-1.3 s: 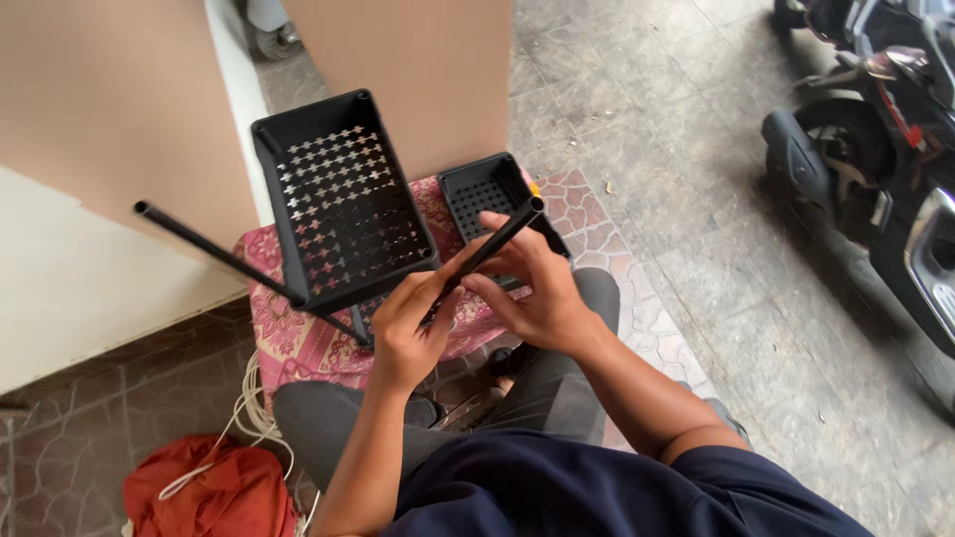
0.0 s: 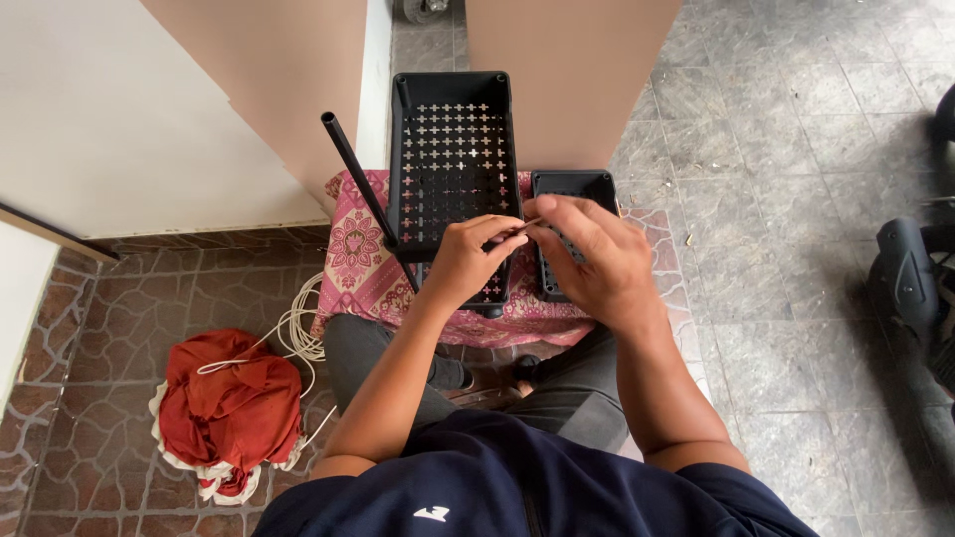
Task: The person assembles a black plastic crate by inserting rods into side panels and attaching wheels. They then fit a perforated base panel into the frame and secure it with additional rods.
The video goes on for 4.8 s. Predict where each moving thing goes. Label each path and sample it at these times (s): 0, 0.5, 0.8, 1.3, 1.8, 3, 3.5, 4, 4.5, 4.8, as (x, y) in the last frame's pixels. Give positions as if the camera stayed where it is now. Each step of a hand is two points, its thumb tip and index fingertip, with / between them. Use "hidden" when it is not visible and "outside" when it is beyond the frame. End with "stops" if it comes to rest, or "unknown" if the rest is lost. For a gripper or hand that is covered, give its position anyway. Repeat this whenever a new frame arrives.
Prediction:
black tube rod: (534, 225) (535, 202) (538, 189) (530, 179) (530, 178) (532, 177) (536, 185) stops
right hand: (534, 227)/(545, 194) (537, 194)/(568, 126) (540, 179)/(543, 146) (525, 198)/(517, 178) (527, 195)/(522, 162) (555, 142)/(530, 187) (545, 157)/(525, 178) (559, 126)/(541, 182) (546, 147)/(526, 177) (566, 124)/(541, 186)

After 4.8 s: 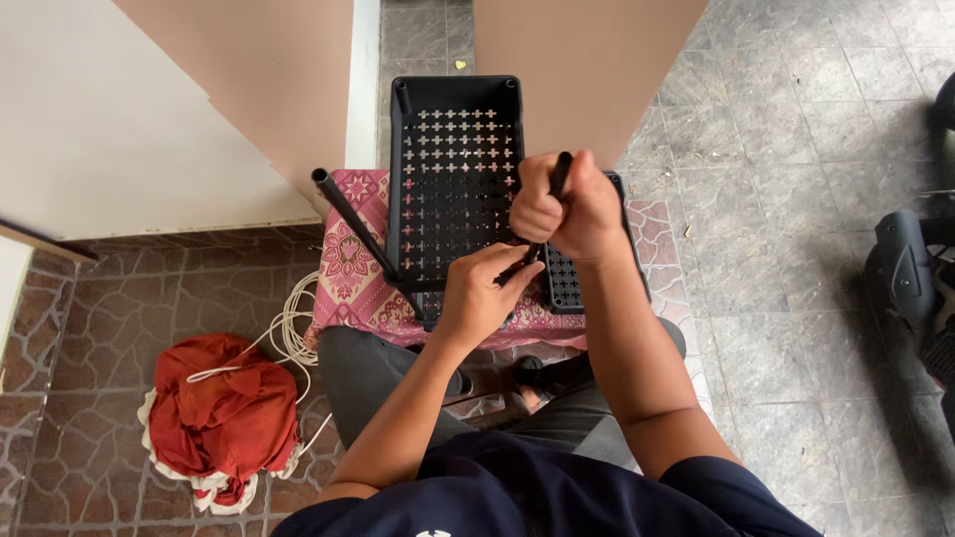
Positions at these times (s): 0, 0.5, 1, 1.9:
right hand: (592, 147)/(559, 209) (572, 165)/(540, 193) (548, 187)/(539, 183) (540, 204)/(536, 186)

